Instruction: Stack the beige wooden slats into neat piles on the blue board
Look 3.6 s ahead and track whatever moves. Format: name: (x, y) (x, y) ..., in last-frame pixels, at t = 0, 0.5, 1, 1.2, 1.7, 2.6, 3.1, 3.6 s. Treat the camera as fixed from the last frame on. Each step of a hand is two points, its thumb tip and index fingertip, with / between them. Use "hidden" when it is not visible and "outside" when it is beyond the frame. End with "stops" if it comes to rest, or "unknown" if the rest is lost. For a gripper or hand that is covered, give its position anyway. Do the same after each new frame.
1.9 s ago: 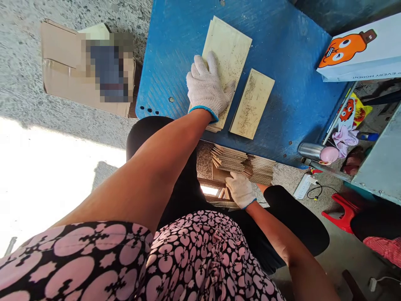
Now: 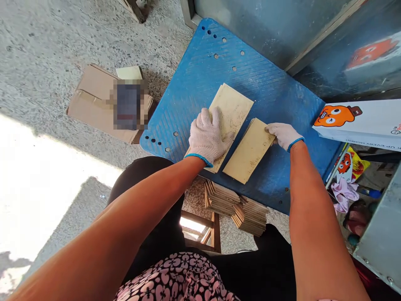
left hand: (230, 137)/(217, 109) (233, 136)/(217, 108) (233, 136)/(218, 108) (232, 135)/(218, 107) (233, 141)/(221, 105) (240, 144)/(222, 104) (241, 150)/(219, 103) (238, 142)/(220, 106)
right hand: (265, 129)/(263, 129) (276, 125)/(276, 124) (230, 154)/(262, 153) (229, 154)/(262, 152) (232, 155)/(261, 151) (225, 222)/(224, 218) (221, 225)/(219, 229) (214, 228)/(210, 223)

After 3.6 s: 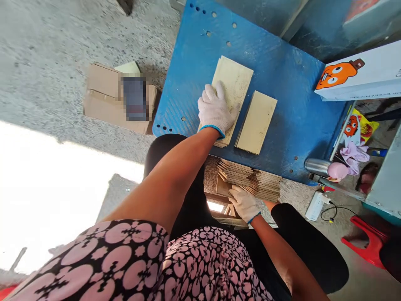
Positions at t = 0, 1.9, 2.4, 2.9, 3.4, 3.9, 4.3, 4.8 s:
beige wooden slat: (227, 189) (257, 124) (253, 119) (255, 116) (255, 115) (257, 116) stops
left hand: (243, 110)/(220, 79) (233, 107)/(218, 82) (235, 105)/(218, 82) (236, 105)/(218, 81) (238, 104)/(219, 80) (238, 105)/(219, 82) (243, 102)/(220, 79) (244, 105)/(220, 76)
right hand: (231, 199)/(227, 196) (271, 93)/(273, 99) (272, 96)/(275, 101) (247, 112)/(273, 109) (240, 116)/(270, 111) (240, 121)/(270, 113) (242, 122)/(270, 111) (239, 180)/(242, 187)

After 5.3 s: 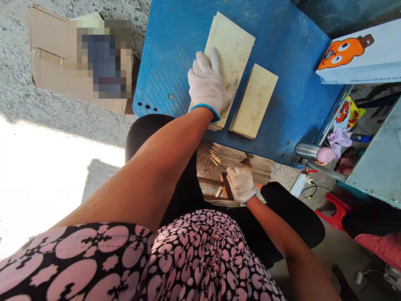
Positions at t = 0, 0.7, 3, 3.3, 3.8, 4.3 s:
beige wooden slat: hidden (222, 169) (251, 95) (255, 94) (256, 95) (254, 99)
right hand: (230, 176)/(227, 178) (227, 177)/(224, 176) (277, 70)/(285, 75) (241, 85)/(272, 85) (240, 91)/(271, 86) (238, 101)/(267, 85)

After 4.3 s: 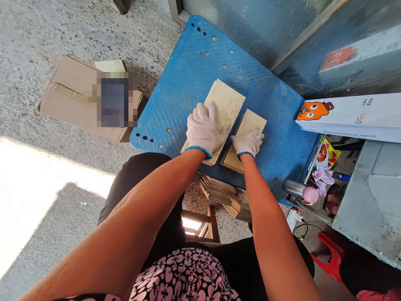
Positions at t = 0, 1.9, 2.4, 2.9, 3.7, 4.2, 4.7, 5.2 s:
beige wooden slat: hidden (227, 223) (225, 225) (225, 220) hidden outside (282, 231) (260, 150)
left hand: (225, 128)/(211, 103) (214, 205)/(208, 196) unknown
right hand: (231, 140)/(257, 129) (229, 208)/(232, 195) (224, 215)/(226, 205) (219, 215)/(215, 213) (300, 271)/(292, 247) (228, 228)/(273, 210) (240, 194)/(265, 183) (238, 148)/(261, 143)

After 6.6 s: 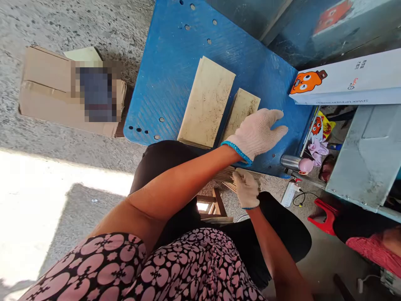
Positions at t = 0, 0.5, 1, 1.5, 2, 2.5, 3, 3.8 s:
beige wooden slat: hidden hidden hidden (222, 184) (229, 187) (272, 171) (250, 128) (242, 118)
left hand: (282, 127)/(281, 116) (281, 128)/(280, 117) (281, 132)/(279, 122) (279, 131)/(278, 122) (259, 167)/(259, 158) (255, 179)/(253, 178) (252, 134)/(252, 133) (241, 130)/(230, 121)
right hand: (232, 178)/(231, 177) (229, 188)/(226, 184) (229, 187)/(227, 189) (227, 190)/(226, 187) (241, 193)/(236, 190) (307, 175)/(309, 172) (259, 136)/(255, 138) unknown

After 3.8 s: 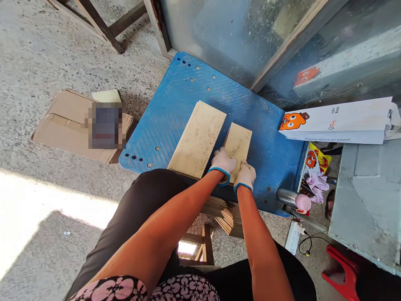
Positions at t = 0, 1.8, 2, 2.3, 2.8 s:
beige wooden slat: (236, 150) (231, 156) stops

